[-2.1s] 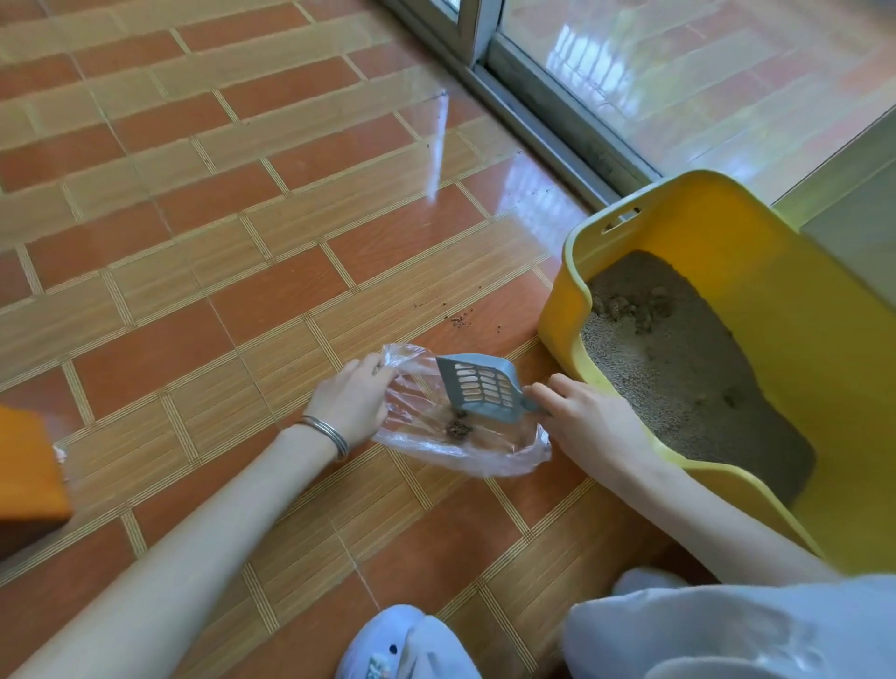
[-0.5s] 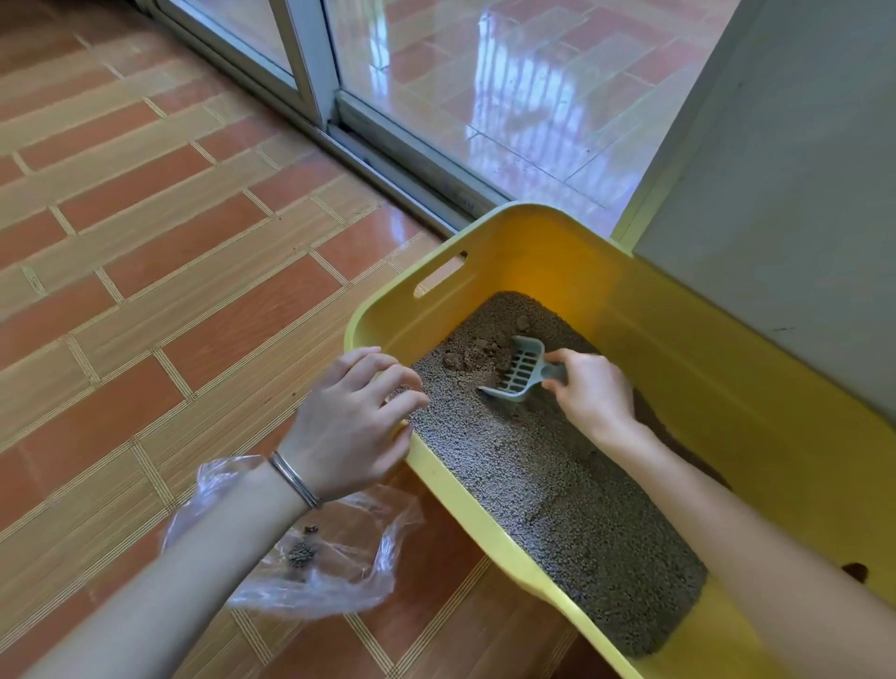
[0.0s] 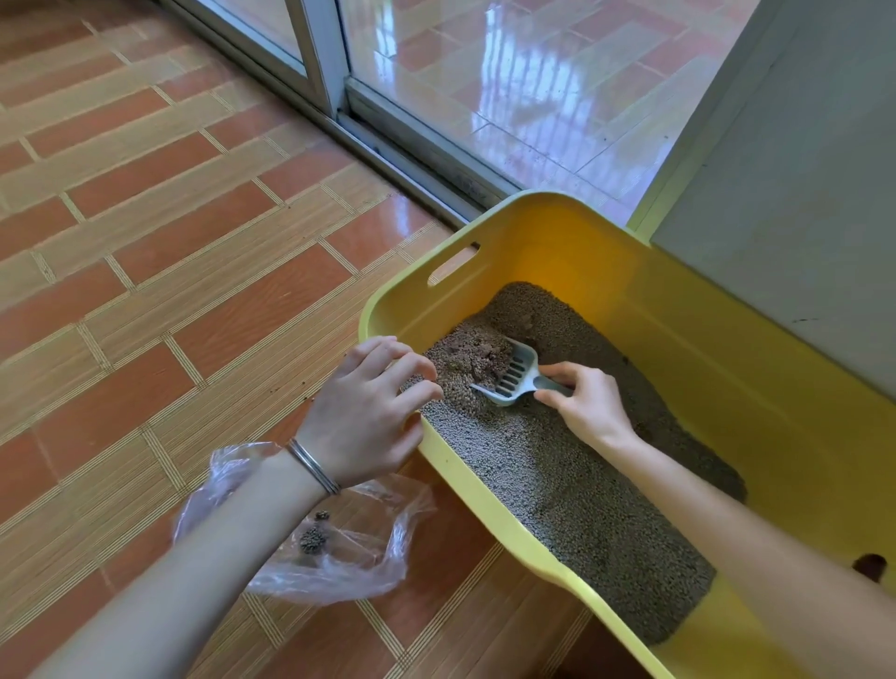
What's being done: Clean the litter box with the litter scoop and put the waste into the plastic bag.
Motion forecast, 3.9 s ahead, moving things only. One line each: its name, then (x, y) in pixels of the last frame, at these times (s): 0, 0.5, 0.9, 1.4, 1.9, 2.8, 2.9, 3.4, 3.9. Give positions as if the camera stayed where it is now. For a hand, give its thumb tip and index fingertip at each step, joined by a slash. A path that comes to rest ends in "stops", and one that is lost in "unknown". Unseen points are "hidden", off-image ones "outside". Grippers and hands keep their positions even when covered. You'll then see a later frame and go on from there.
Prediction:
gray-blue slotted litter scoop: (515, 374) (529, 369) (533, 385) (535, 401) (560, 397) (347, 483) (329, 484) (334, 477) (418, 462)
left hand: (422, 411)/(431, 396) (421, 412)/(431, 398) (420, 414)/(430, 402) (414, 420)/(426, 404) (376, 436)/(406, 413) (208, 566)/(219, 528) (209, 564)/(224, 528) (217, 551)/(239, 523) (247, 507)/(271, 479)
right hand: (538, 393)/(540, 368) (572, 398)/(570, 363) (578, 407)/(573, 371) (583, 418)/(575, 380) (618, 418)/(611, 382) (415, 489)/(387, 466) (393, 476)/(374, 455) (398, 477)/(374, 458) (486, 486)/(460, 442)

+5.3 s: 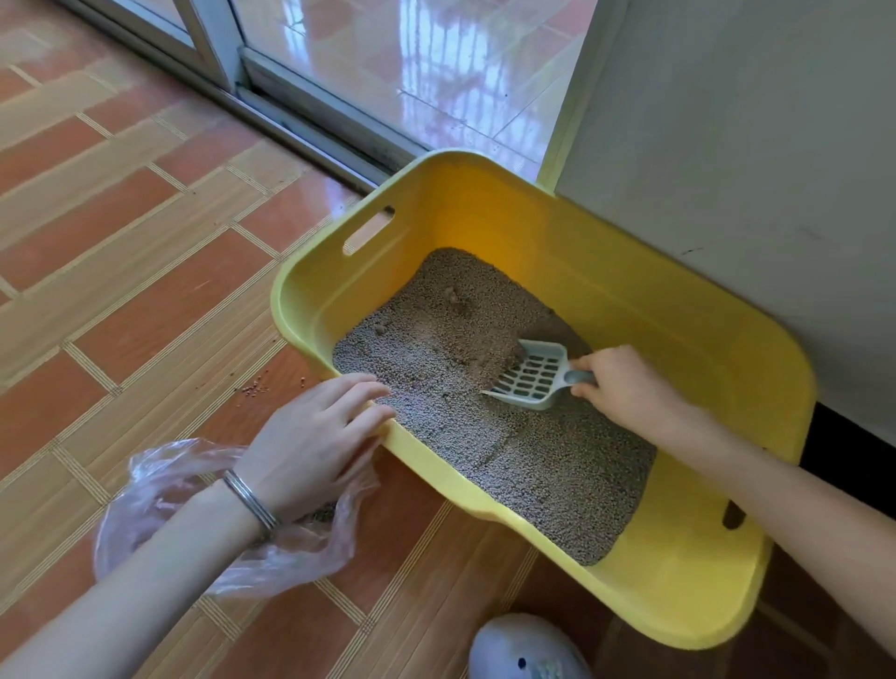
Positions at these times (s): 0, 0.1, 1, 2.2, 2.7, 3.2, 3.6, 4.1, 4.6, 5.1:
gray-blue slotted litter scoop: (538, 375) (513, 369) (468, 343) (459, 333) (496, 338) (516, 367) (457, 408) (259, 498) (217, 487) (273, 476)
left hand: (385, 431)/(382, 415) (385, 431)/(383, 416) (386, 429)/(391, 427) (386, 428)/(387, 429) (380, 439)/(389, 428) (377, 445)/(388, 428) (253, 465)/(276, 446) (123, 549)/(128, 518) (118, 556)/(116, 537) (131, 547)/(139, 523)
right hand: (573, 386)/(565, 374) (548, 383)/(535, 368) (503, 369)/(506, 336) (498, 352)/(496, 320) (536, 367)/(537, 332) (558, 398)/(559, 360) (521, 431)/(503, 383) (308, 483)/(286, 460) (260, 462)/(271, 450) (339, 474)/(312, 460)

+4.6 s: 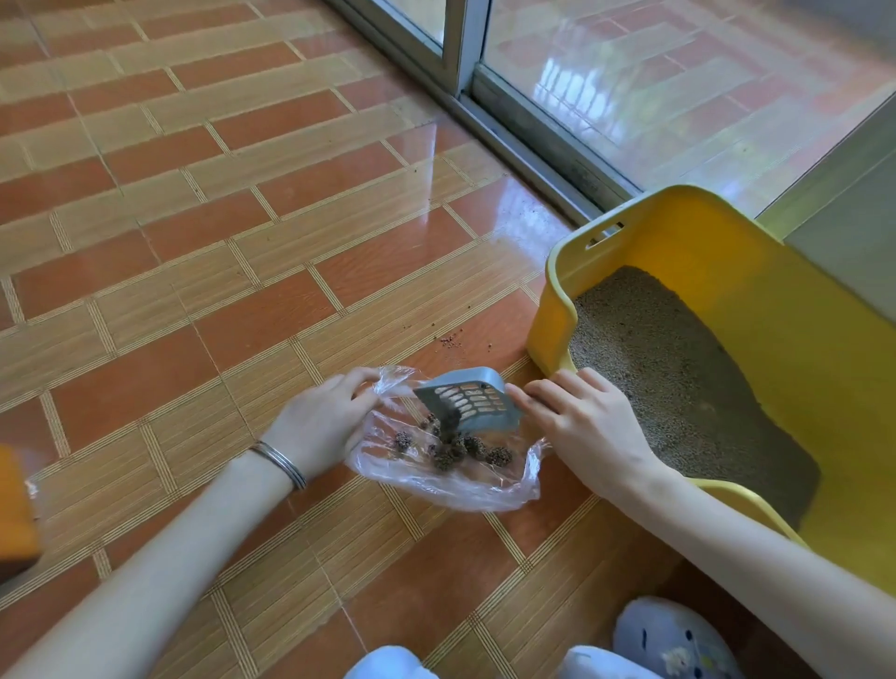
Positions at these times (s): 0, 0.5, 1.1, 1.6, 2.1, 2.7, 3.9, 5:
gray-blue slotted litter scoop: (479, 400) (513, 407) (774, 419) (717, 390) (698, 366) (673, 404) (656, 366) (667, 347)
clear plastic bag: (445, 447) (452, 449) (469, 435) stops
left hand: (354, 437)/(360, 422) (368, 433)/(386, 415) (598, 409)/(613, 390) (625, 412)/(592, 401) (614, 409)/(594, 397) stops
right hand: (535, 388)/(518, 386) (570, 421)/(554, 402) (832, 448)/(821, 435) (749, 407)/(748, 403) (738, 395)/(739, 369) (715, 417)/(697, 408) (702, 386)/(689, 373) (704, 377)/(706, 353)

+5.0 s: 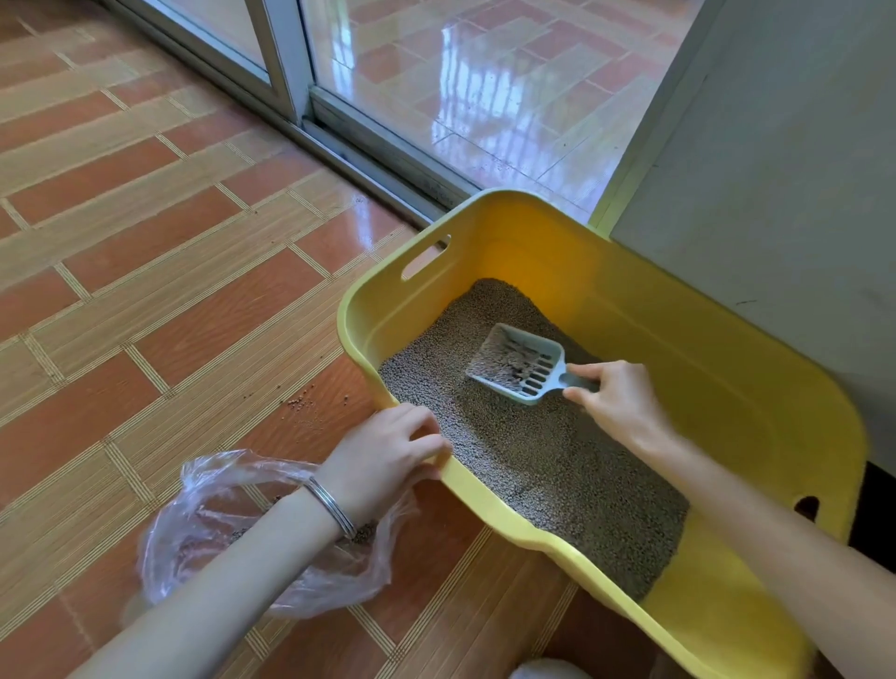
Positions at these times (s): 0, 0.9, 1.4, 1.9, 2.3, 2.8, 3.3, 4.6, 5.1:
gray-blue slotted litter scoop: (526, 365) (494, 352) (498, 336) (537, 356) (555, 375) (498, 422) (320, 490) (350, 492) (348, 517)
clear plastic bag: (273, 536) (273, 536) (273, 536) (273, 536) (273, 536) (273, 536) (284, 547) stops
left hand: (449, 465)/(443, 453) (450, 460)/(443, 451) (448, 461)/(443, 451) (448, 464)/(441, 450) (446, 464)/(436, 452) (305, 494)/(311, 479) (158, 608)/(190, 530) (197, 558)/(200, 540) (209, 559)/(210, 541)
right hand: (565, 392)/(567, 364) (533, 363)/(515, 357) (535, 360)/(539, 331) (578, 386)/(581, 354) (599, 403)/(600, 369) (563, 456)/(546, 405) (399, 514)/(359, 481) (438, 501)/(394, 502) (427, 521)/(388, 530)

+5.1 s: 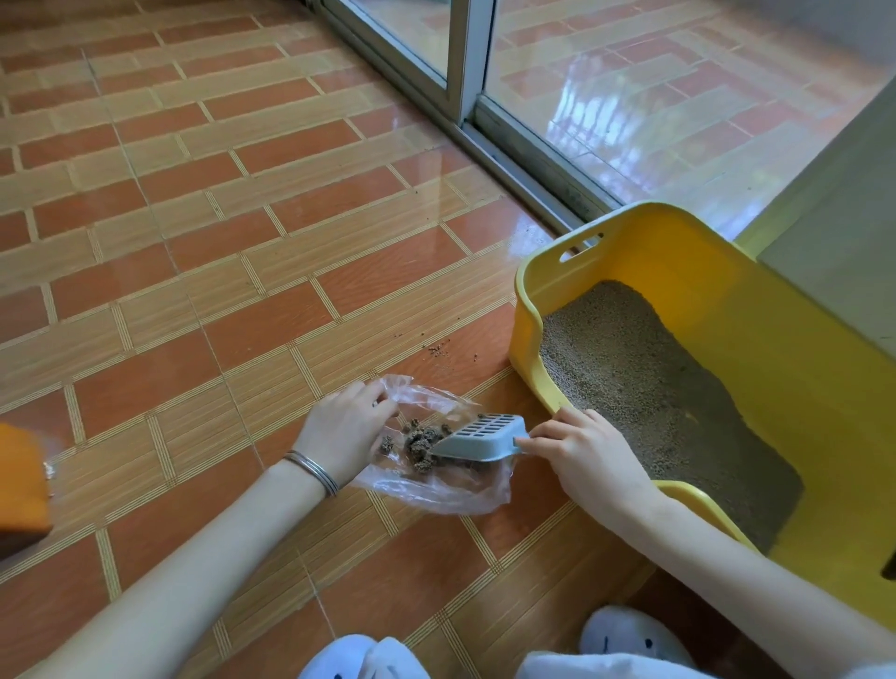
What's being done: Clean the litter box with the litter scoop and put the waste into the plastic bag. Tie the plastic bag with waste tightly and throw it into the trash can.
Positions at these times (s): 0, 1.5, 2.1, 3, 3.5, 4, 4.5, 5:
gray-blue slotted litter scoop: (489, 438) (495, 427) (746, 464) (738, 520) stops
clear plastic bag: (434, 452) (423, 453) (444, 452) (443, 452) (432, 445) (413, 324) hidden hidden
left hand: (371, 445)/(379, 430) (367, 441)/(377, 431) (377, 453)/(394, 433) (378, 447)/(391, 428) (374, 428)/(382, 412) (312, 330)/(337, 296) unknown
right hand: (554, 457)/(524, 455) (532, 464)/(530, 424) (789, 508)/(793, 475) (573, 468)/(555, 455) (505, 455)/(492, 458) (520, 347)/(492, 359) unknown

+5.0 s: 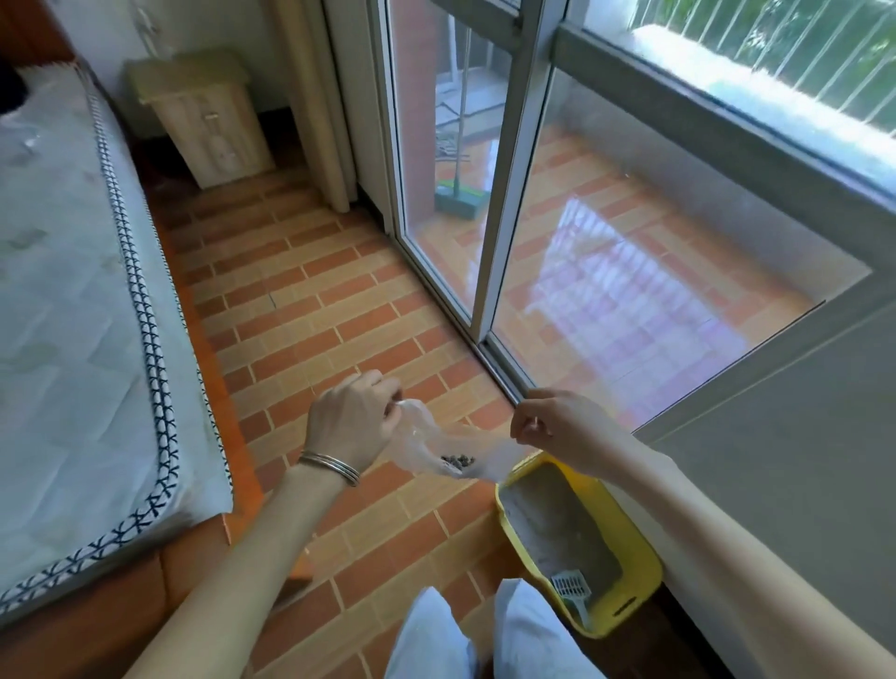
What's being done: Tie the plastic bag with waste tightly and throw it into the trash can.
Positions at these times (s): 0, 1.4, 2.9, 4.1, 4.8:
clear plastic bag: (454, 449) (478, 416) (441, 496) (486, 493) (577, 500)
left hand: (393, 405)/(393, 402) (506, 459)/(516, 449) (449, 448)/(430, 416) (476, 456)/(474, 449) (552, 469)/(556, 436)
right hand: (513, 426)/(508, 427) (503, 413)/(473, 380) (465, 447)/(467, 421) (506, 466)/(503, 468) (535, 472)/(556, 455)

